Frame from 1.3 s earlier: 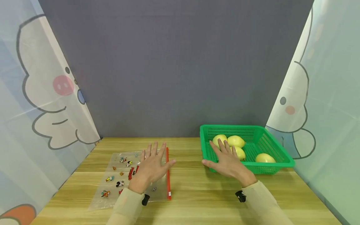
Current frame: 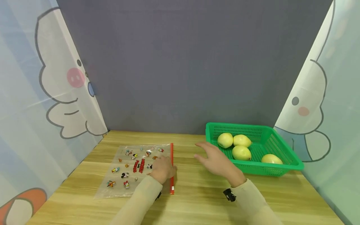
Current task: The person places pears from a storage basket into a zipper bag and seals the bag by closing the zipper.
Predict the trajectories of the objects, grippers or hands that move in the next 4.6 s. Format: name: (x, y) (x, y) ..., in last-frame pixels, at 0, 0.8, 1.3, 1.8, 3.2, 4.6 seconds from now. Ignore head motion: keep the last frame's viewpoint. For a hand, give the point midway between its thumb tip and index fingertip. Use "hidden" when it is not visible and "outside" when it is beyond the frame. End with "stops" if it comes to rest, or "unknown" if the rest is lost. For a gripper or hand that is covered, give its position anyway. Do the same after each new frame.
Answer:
clear zipper bag with red seal: (139, 169) (143, 167) (148, 167) (153, 165) (177, 156) (182, 156)
left hand: (170, 169) (169, 167) (171, 163) (177, 161) (169, 140) (164, 140)
right hand: (195, 151) (184, 160) (180, 167) (182, 165) (198, 152) (214, 146)

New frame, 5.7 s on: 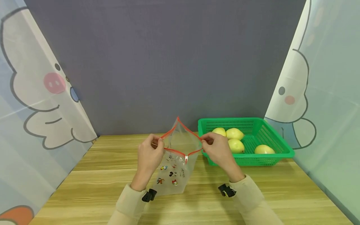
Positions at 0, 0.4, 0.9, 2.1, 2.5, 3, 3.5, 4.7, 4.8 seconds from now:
yellow pear: (236, 146) (236, 146) (236, 146) (236, 146) (236, 146) (233, 147) (232, 147) (227, 147) (227, 147)
right hand: (201, 142) (199, 143) (201, 144) (224, 138) (229, 139) (232, 143) (234, 146) (226, 149) (225, 149)

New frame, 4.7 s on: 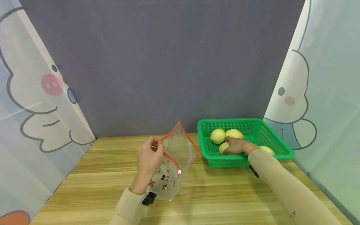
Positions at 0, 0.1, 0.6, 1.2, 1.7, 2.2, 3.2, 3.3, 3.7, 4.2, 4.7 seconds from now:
yellow pear: (227, 149) (227, 149) (226, 149) (223, 142) (222, 141) (220, 141) (214, 142) (213, 142) (206, 142) (202, 144) (195, 147)
right hand: (225, 150) (224, 150) (222, 151) (219, 140) (218, 138) (216, 136) (211, 138) (209, 138) (202, 138) (198, 139) (190, 142)

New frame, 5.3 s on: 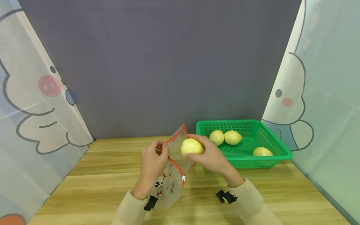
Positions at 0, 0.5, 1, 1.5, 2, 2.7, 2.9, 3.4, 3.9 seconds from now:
yellow pear: (192, 149) (193, 148) (192, 150) (183, 164) (171, 179) (169, 177) stops
left hand: (165, 148) (164, 148) (165, 149) (165, 149) (161, 147) (156, 145) stops
right hand: (186, 146) (186, 146) (186, 149) (186, 148) (188, 145) (189, 146) (193, 147) (207, 148) (224, 145)

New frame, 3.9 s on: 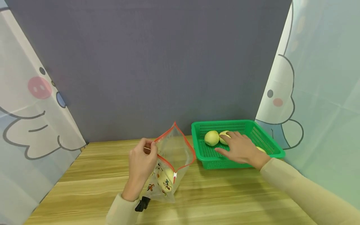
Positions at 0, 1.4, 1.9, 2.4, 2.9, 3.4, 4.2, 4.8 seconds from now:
yellow pear: (260, 151) (260, 151) (256, 151) (252, 150) (246, 146) (242, 142) (234, 147) (232, 144)
right hand: (219, 144) (248, 150) (246, 155) (245, 152) (238, 142) (234, 137) (223, 139) (220, 135)

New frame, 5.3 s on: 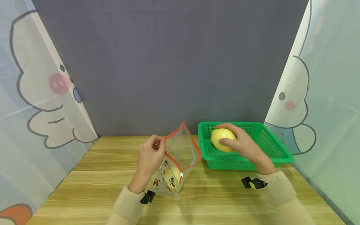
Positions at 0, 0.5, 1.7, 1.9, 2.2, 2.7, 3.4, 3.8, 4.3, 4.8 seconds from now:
yellow pear: (172, 177) (172, 177) (175, 178) (175, 177) (174, 177) (174, 178) (163, 177) stops
yellow pear: (223, 139) (217, 138) (196, 142) (194, 143) (192, 144) (187, 151) (180, 171) stops
right hand: (218, 135) (212, 133) (188, 143) (186, 145) (183, 147) (183, 147) (188, 144) (195, 137) (197, 130) (203, 126)

